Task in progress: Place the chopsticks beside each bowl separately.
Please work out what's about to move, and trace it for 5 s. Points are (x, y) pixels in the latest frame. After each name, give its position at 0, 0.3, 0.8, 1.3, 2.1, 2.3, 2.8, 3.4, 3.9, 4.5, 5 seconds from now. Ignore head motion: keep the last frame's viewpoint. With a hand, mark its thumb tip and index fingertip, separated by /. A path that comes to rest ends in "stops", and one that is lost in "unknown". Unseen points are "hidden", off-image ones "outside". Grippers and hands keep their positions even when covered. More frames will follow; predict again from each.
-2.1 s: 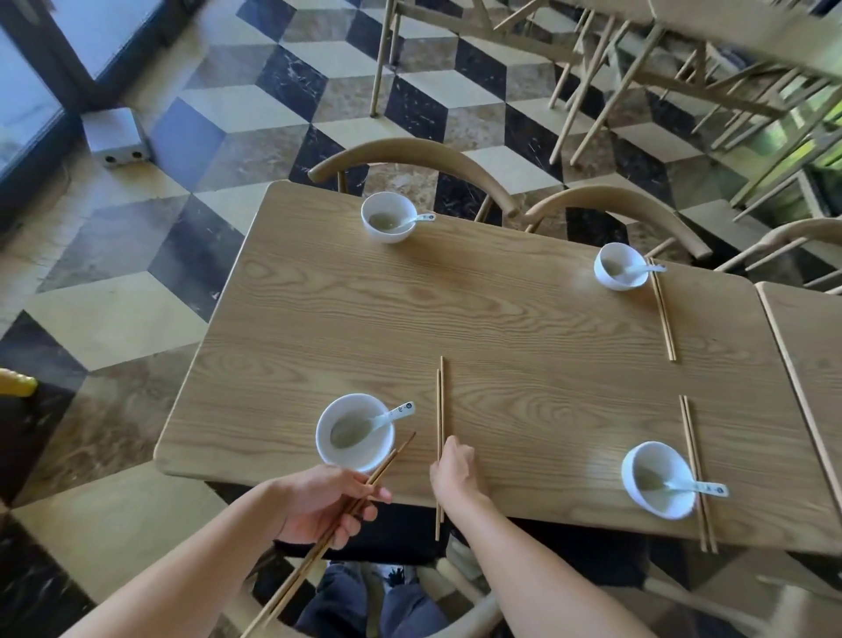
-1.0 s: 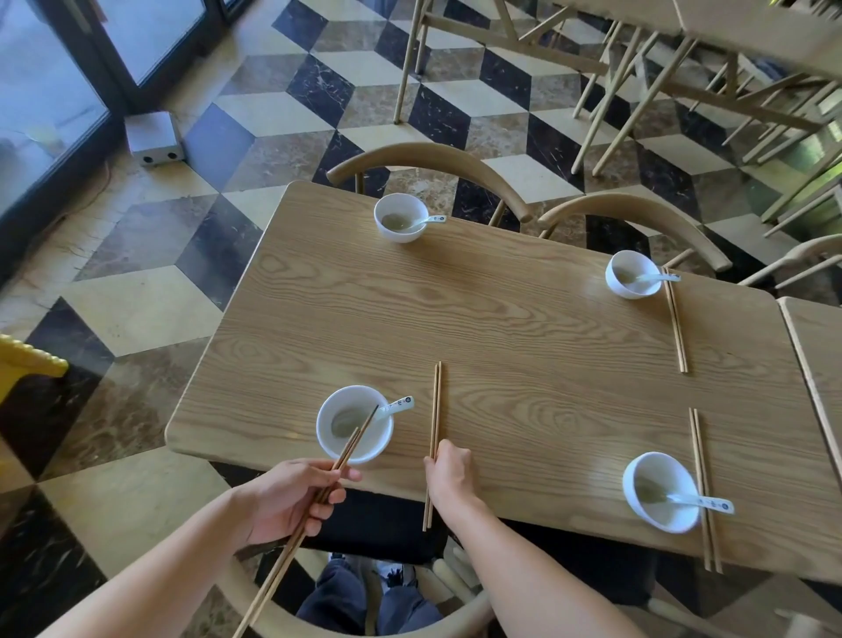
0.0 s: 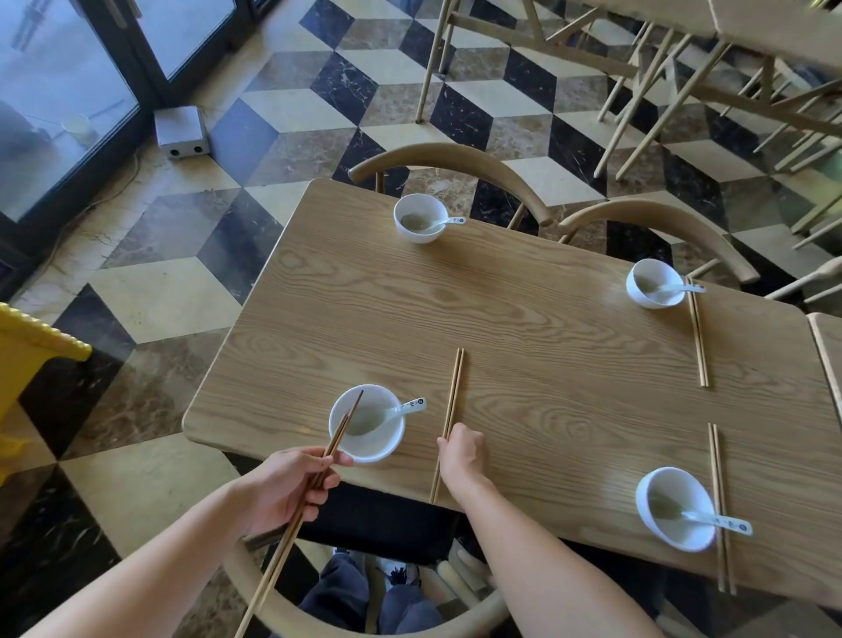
pair of wooden chopsticks: (300, 513) (296, 514) (293, 512) (280, 519) (289, 513) (287, 516) (356, 552) outside (614, 614) (565, 539) (540, 495)
left hand: (331, 461)/(353, 467) (328, 461)/(349, 465) (325, 456)/(344, 460) (308, 453)/(331, 455) (319, 455)/(339, 459) (320, 455)/(338, 460) (395, 495)/(413, 502) outside outside (530, 582)/(517, 623) (501, 536)/(515, 556)
right hand: (450, 437)/(450, 446) (446, 434)/(450, 447) (445, 426)/(453, 445) (420, 408)/(417, 413) (418, 427)/(416, 431) (417, 425)/(415, 431) (424, 462)/(416, 468) outside (664, 577)/(665, 593) (562, 523)/(559, 530) (556, 470)/(549, 480)

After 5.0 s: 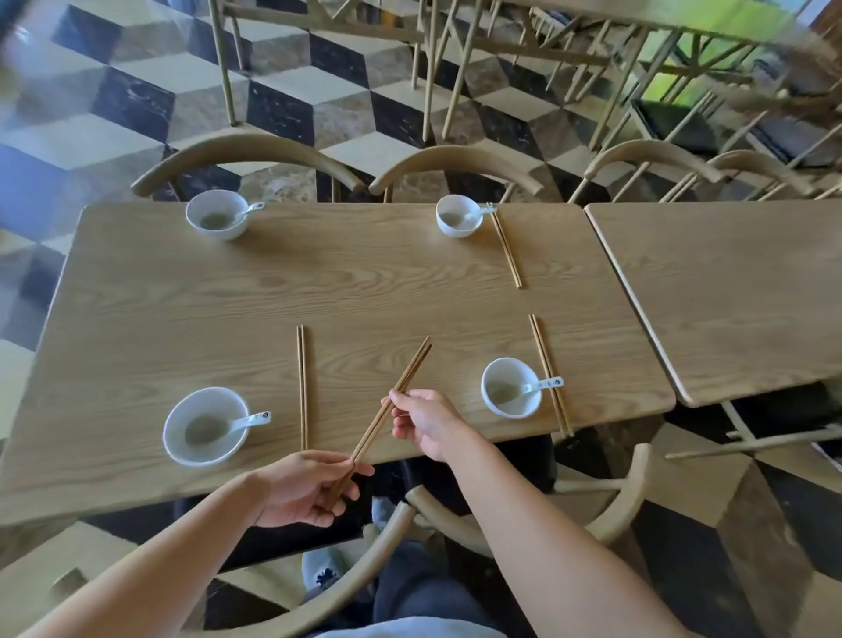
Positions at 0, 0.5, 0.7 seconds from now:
pair of wooden chopsticks: (379, 421) (422, 375) (413, 361)
left hand: (352, 469)/(370, 480) (416, 430)/(421, 429) (422, 414)/(424, 415)
right hand: (390, 395)/(383, 405) (420, 356)/(418, 363) (410, 366)/(411, 367)

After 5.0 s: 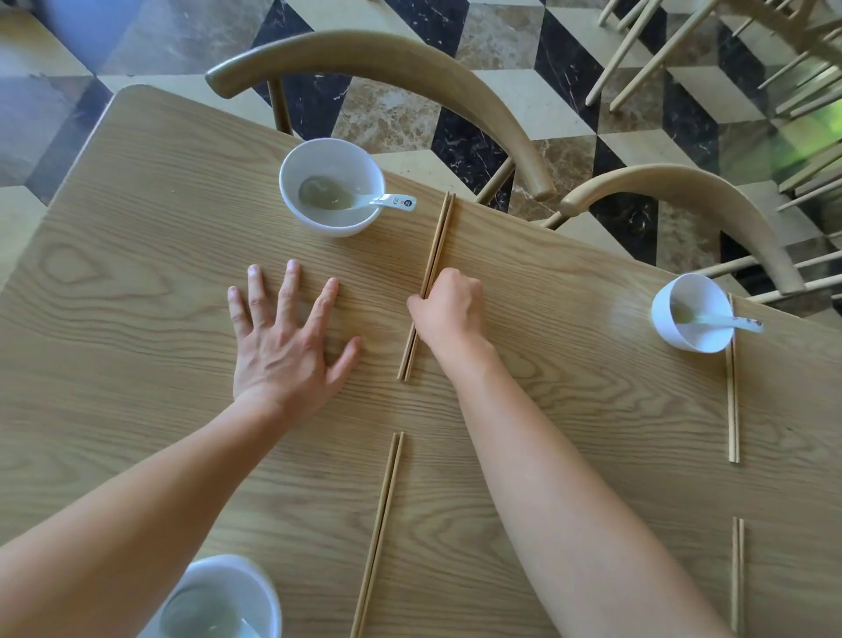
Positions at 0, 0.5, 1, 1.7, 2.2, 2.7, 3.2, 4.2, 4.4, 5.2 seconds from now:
pair of wooden chopsticks: hidden (732, 623) (732, 623) (732, 623) (732, 623) (729, 627) (739, 636) (746, 614) (735, 608) (731, 604)
left hand: (357, 339)/(327, 282) (354, 343)/(329, 285) (451, 605)/(422, 576) outside outside outside outside outside outside outside
right hand: (421, 294)/(430, 305) (462, 419)/(475, 420) outside outside outside outside outside outside outside outside

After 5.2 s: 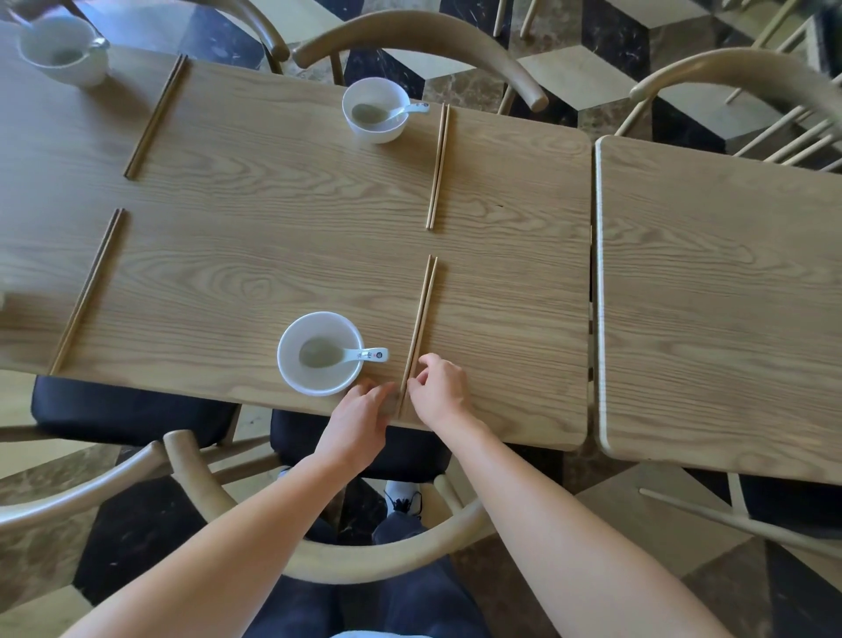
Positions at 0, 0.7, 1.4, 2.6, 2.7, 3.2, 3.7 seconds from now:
left hand: (383, 411)/(396, 376) (234, 368)/(229, 369) (276, 323)/(239, 295) stops
right hand: (415, 374)/(419, 364) (412, 350)/(413, 350) (403, 351)/(414, 351) stops

